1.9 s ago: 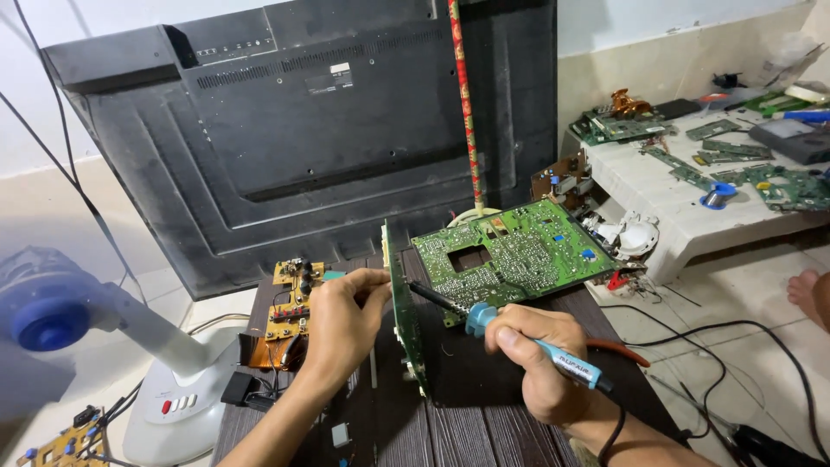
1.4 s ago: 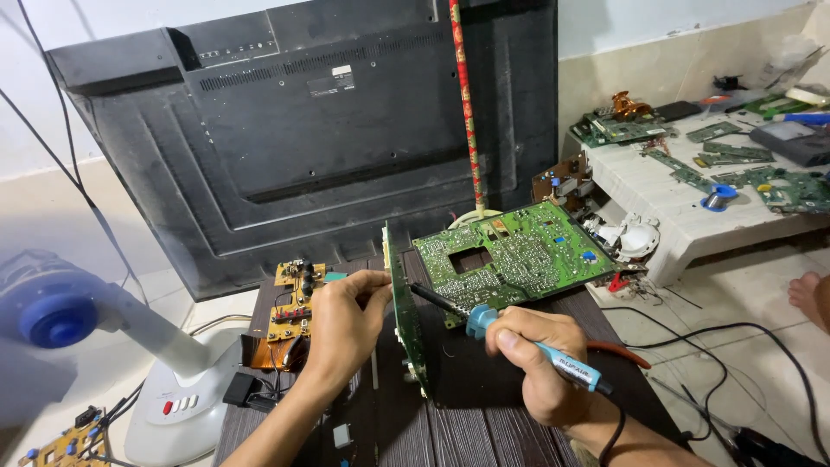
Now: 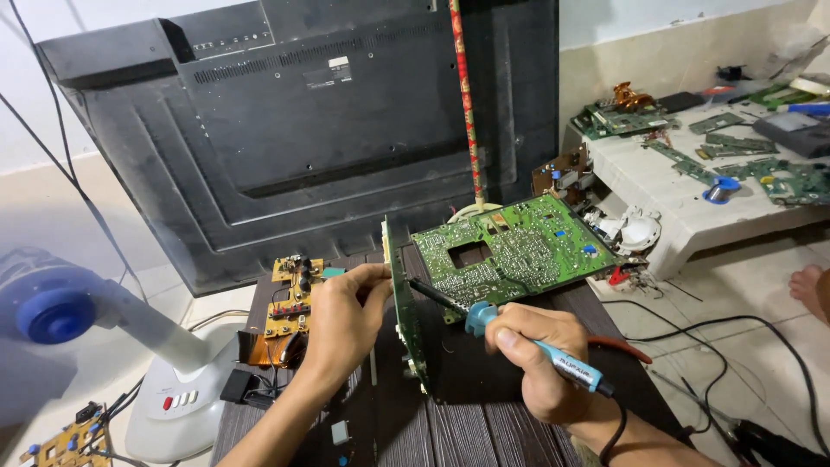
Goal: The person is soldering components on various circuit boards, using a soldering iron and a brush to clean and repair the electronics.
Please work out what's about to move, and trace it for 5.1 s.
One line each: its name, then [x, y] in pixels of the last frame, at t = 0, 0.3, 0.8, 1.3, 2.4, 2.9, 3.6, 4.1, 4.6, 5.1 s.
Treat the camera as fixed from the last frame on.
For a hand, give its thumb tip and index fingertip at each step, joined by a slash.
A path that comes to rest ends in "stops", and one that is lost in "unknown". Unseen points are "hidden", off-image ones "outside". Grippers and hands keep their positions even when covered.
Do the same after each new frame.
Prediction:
right hand: [507, 338]/[494, 357] [506, 339]/[495, 359] [497, 350]/[488, 364] [501, 345]/[492, 361] [503, 343]/[494, 360] [503, 346]/[495, 363] stops

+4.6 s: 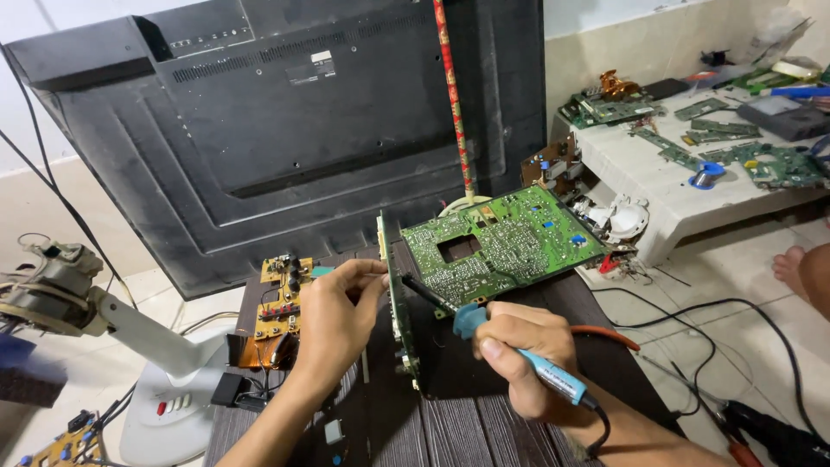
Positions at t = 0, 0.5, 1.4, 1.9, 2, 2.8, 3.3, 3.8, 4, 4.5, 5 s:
light blue soldering iron: [488, 333] [486, 335] [484, 331] [506, 291] [505, 284] [527, 263] [532, 254] [527, 256] [529, 249] [547, 248] [554, 240]
green circuit board with silver heatsink: [398, 301] [402, 303] [399, 301] [411, 305] [418, 303] [440, 302] [443, 298] [442, 300] [441, 297] [449, 288] [457, 294]
left hand: [382, 282]/[384, 273] [384, 283]/[386, 274] [383, 281]/[384, 271] [384, 288]/[381, 275] [385, 290]/[381, 276] [367, 301]/[376, 264] [401, 318]/[397, 270] [410, 348]/[393, 267] [406, 346]/[387, 265] [410, 334]/[380, 250] [405, 307]/[378, 260]
right hand: [490, 346]/[481, 359] [488, 346]/[479, 361] [487, 345]/[476, 355] [504, 312]/[494, 307] [495, 312]/[494, 293] [496, 297]/[525, 266] [504, 287]/[531, 257] [504, 286]/[525, 260] [508, 288]/[528, 256] [518, 289]/[538, 254] [517, 285]/[544, 247]

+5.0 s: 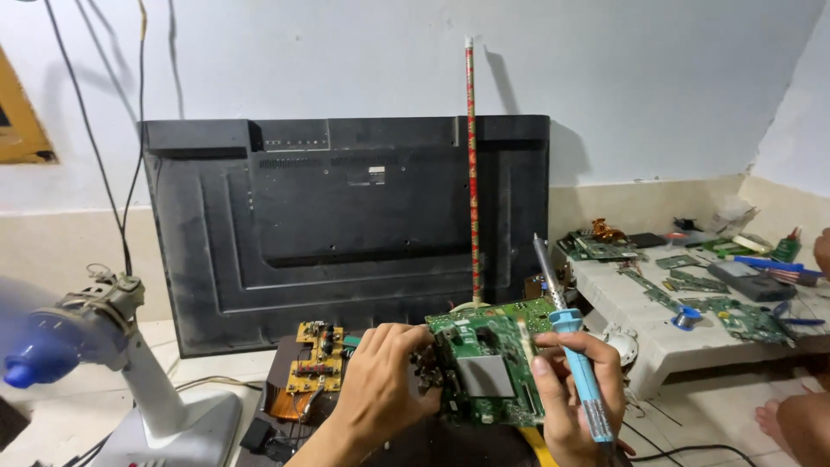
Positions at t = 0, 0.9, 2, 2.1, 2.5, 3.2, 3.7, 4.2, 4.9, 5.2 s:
light blue soldering iron: [571, 335] [532, 359] [502, 381] [505, 379] [512, 378] [537, 408] [534, 413] [528, 413] stops
green circuit board with silver heatsink: [488, 371] [481, 381] [468, 393] stops
left hand: [434, 381]/[426, 332] [435, 366]/[422, 327] [429, 362]/[432, 336] [428, 364]/[432, 336] [425, 363]/[427, 338] [420, 365]/[425, 341] [420, 363]/[423, 339] [423, 362]/[423, 336] stops
right hand: [539, 369]/[563, 339] [501, 399]/[527, 375] outside/[497, 397] [468, 460]/[499, 393] [492, 428]/[501, 390] [552, 420]/[536, 449] [546, 425]/[537, 455] [538, 425]/[530, 452] [533, 420]/[528, 450] [530, 422]/[525, 448]

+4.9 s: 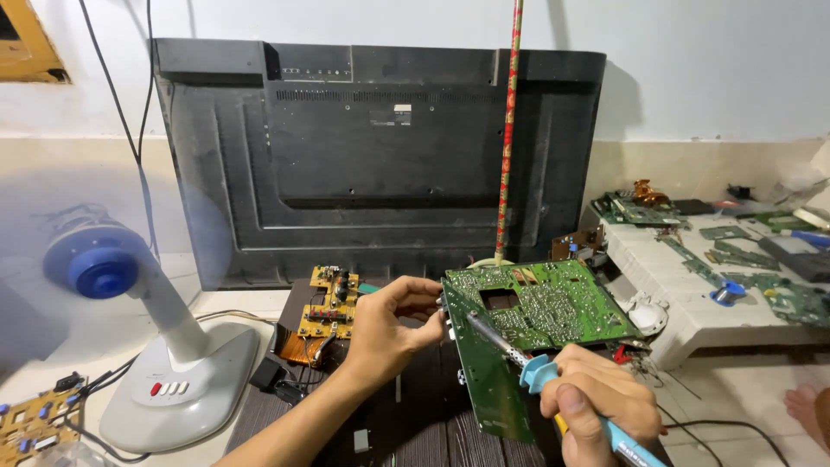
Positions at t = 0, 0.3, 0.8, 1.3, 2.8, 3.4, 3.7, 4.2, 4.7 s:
light blue soldering iron: [550, 383] [548, 382] [551, 379] [609, 309] [619, 300] [612, 306] stops
green circuit board with silver heatsink: [488, 361] [483, 360] [482, 362] [474, 365] [508, 306] [495, 291] stops
notched yellow circuit board with green underside: [329, 304] [329, 304] [329, 304] [329, 304] [329, 304] [338, 310] [332, 302] [425, 244] [478, 361]
left hand: [446, 319]/[443, 293] [444, 317]/[441, 293] [443, 312]/[440, 289] [443, 310]/[431, 296] [516, 376]/[500, 275] [364, 285]/[350, 280] [346, 304]/[339, 273] [413, 259]/[420, 202] [485, 358]/[490, 303]
right hand: [560, 391]/[548, 420] [555, 392]/[545, 417] [566, 390]/[549, 409] [596, 333]/[601, 309] [604, 320]/[599, 298] stops

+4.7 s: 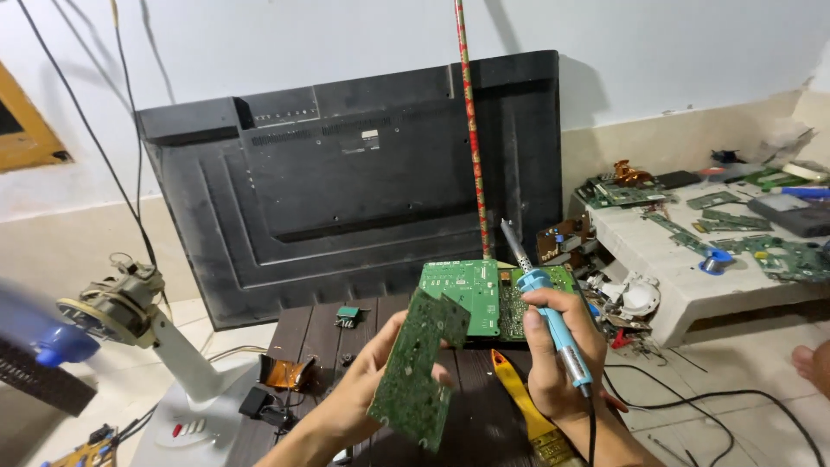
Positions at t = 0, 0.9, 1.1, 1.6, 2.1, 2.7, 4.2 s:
light blue soldering iron: [542, 298] [512, 314] [513, 312] [497, 318] [496, 320] [504, 320] [547, 305]
notched yellow circuit board with green underside: [418, 370] [435, 371] [444, 370] [449, 365] [429, 363] [411, 353] [420, 364]
left hand: [427, 366]/[435, 311] [421, 388]/[427, 317] [438, 394]/[429, 329] [445, 394]/[430, 355] [419, 360]/[424, 346] [396, 339]/[410, 334] [406, 346]/[422, 341]
right hand: [532, 318]/[527, 298] [494, 341]/[498, 322] [486, 344]/[496, 317] [477, 346]/[484, 323] [478, 347]/[482, 328] [493, 346]/[489, 329] [575, 346]/[538, 286]

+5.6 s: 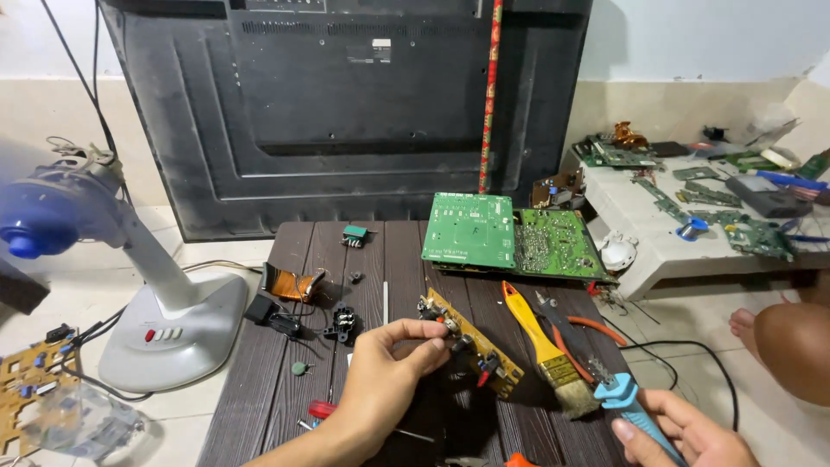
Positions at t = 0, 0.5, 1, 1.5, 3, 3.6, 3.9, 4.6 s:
light blue soldering iron: [621, 398] [613, 398] [618, 409] [618, 423] [636, 428] [636, 431] [624, 423] [615, 415]
notched yellow circuit board with green underside: [471, 342] [444, 377] [450, 352] [457, 352] [463, 328] stops
left hand: [440, 351]/[445, 339] [391, 376]/[393, 334] [430, 381]/[414, 310] [405, 372]/[413, 323] [450, 382]/[432, 335] stops
right hand: [629, 435]/[622, 402] [613, 439]/[615, 398] [627, 442]/[620, 413] [641, 465]/[632, 422] outside/[647, 421] [671, 457]/[645, 424] [652, 459]/[637, 410] [639, 442]/[622, 405]

